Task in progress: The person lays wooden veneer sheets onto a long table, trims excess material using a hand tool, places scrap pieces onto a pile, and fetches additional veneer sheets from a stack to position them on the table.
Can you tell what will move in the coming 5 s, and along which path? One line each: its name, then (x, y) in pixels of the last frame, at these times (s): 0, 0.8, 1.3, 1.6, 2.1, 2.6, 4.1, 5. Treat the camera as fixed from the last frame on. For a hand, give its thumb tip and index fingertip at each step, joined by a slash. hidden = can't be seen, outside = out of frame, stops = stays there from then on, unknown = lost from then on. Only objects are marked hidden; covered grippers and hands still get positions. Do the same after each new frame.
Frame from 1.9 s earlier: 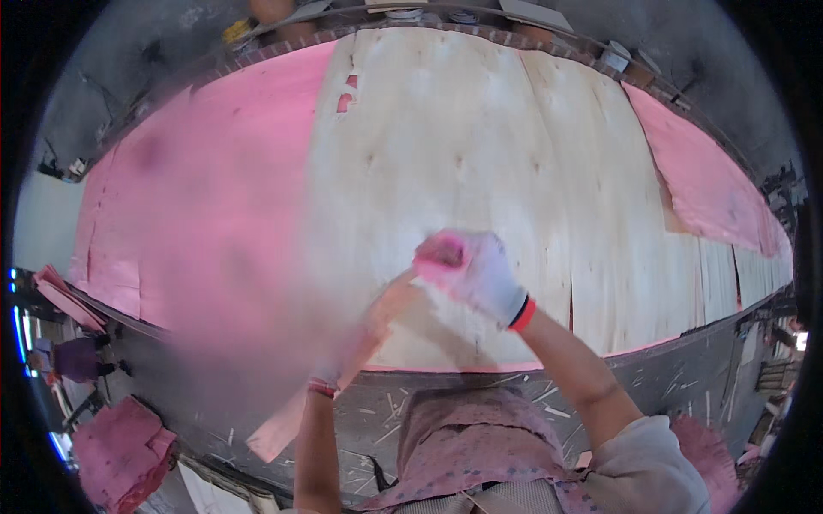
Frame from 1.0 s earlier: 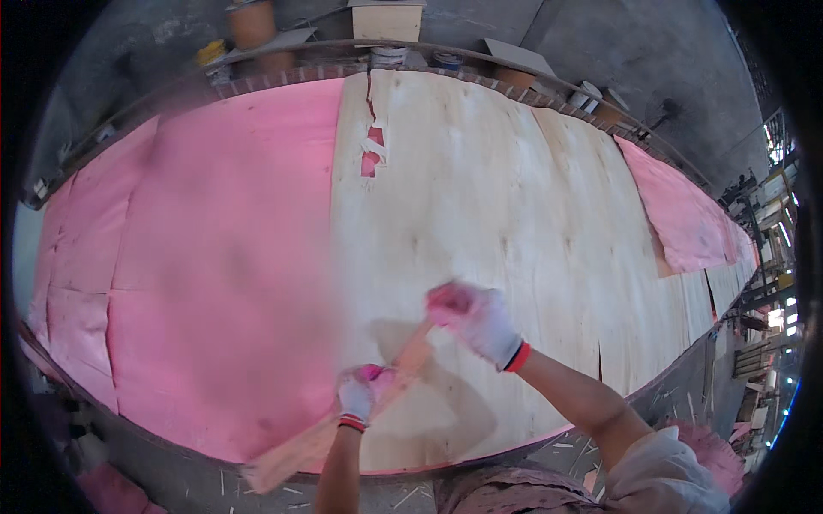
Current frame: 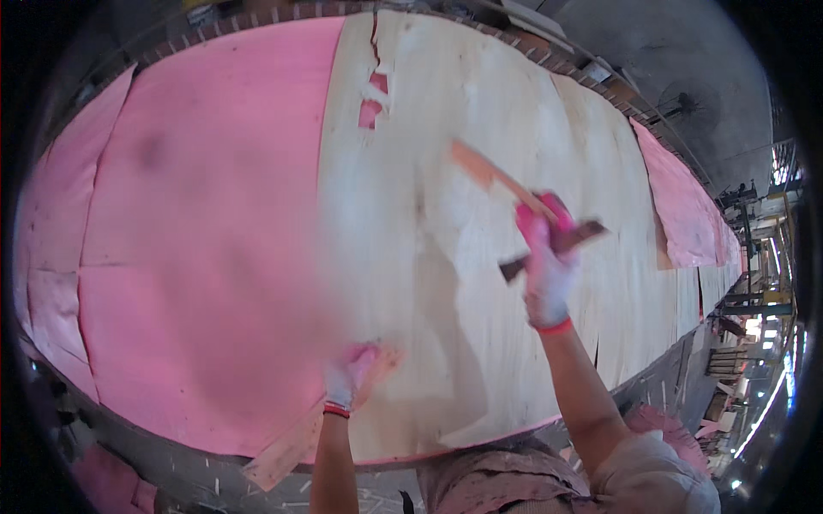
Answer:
metal scraper knife: (553, 249) (365, 157) (493, 380) (474, 440) (556, 466) outside (605, 498) (629, 500)
long peach veneer strip: (321, 421) (310, 433) (319, 382) (290, 329) (378, 346) (487, 407) (540, 474) (540, 474)
small peach veneer piece: (495, 173) (373, 104) hidden hidden hidden hidden hidden hidden
left hand: (374, 351)/(376, 351) (362, 359)/(361, 355) (353, 345)/(351, 342) (364, 331)/(364, 333) (544, 456)/(535, 445) (629, 475)/(621, 472) (631, 421)/(631, 409) (641, 430)/(640, 422)
right hand: (536, 224)/(538, 207) (355, 151)/(355, 147) (473, 369)/(460, 361) (477, 448)/(469, 431) (551, 477)/(545, 466) outside (604, 500)/(603, 502) (635, 496)/(630, 499)

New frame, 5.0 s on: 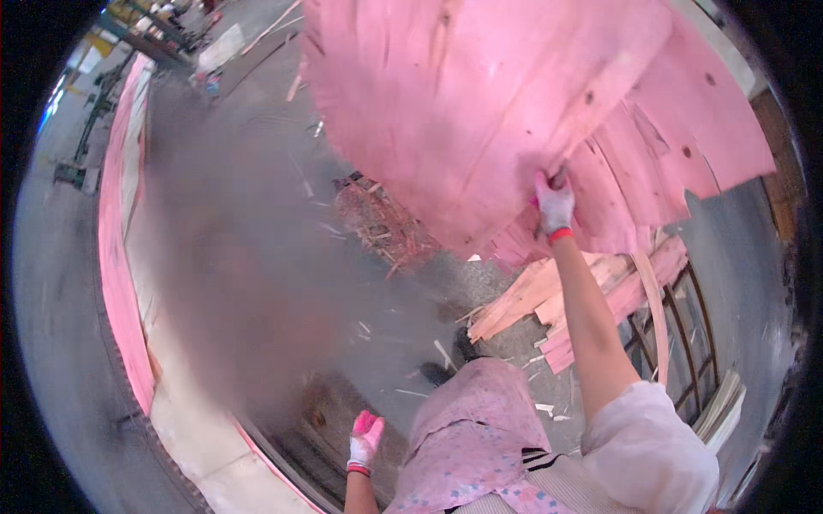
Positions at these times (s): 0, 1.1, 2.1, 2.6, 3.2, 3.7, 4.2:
metal scraper knife: (553, 190) (415, 213) (149, 451) (100, 420) (75, 400) (154, 388) (163, 359)
large pink veneer sheet: (469, 103) (412, 58) (255, 427) (152, 472) (77, 424) (162, 418) (184, 405)
left hand: (378, 421)/(365, 411) (407, 446)/(398, 444) (330, 479)/(331, 469) (188, 489)/(182, 477) (131, 504)/(118, 491) (196, 462)/(196, 461) (215, 437)/(217, 432)
right hand: (536, 174)/(545, 171) (378, 196)/(379, 189) (110, 438)/(109, 428) unknown

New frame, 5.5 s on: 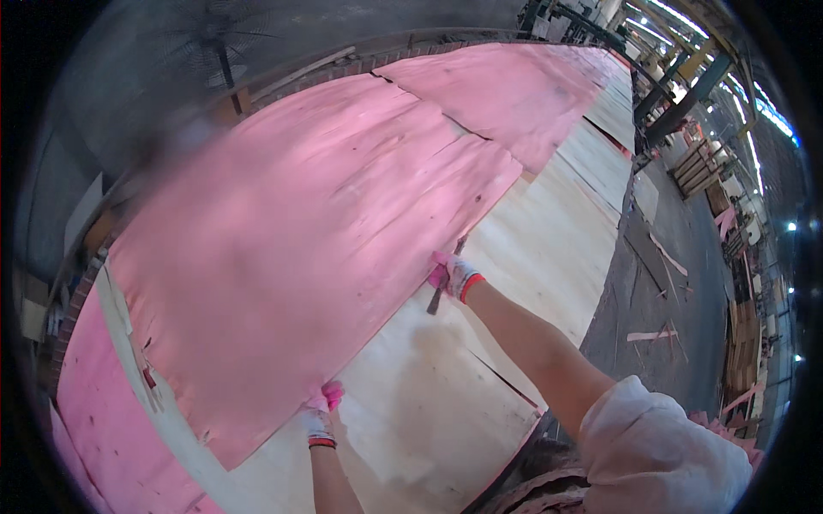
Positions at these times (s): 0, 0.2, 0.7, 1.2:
metal scraper knife: (445, 276) (444, 278) (492, 354) (496, 355)
large pink veneer sheet: (309, 238) (311, 240) (300, 247) (270, 260)
left hand: (308, 372)/(326, 378) (305, 374)/(322, 376) (308, 375)/(322, 378) (290, 383)/(312, 363)
right hand: (434, 251)/(434, 257) (438, 250)/(437, 261) (484, 325)/(473, 335) (489, 325)/(482, 336)

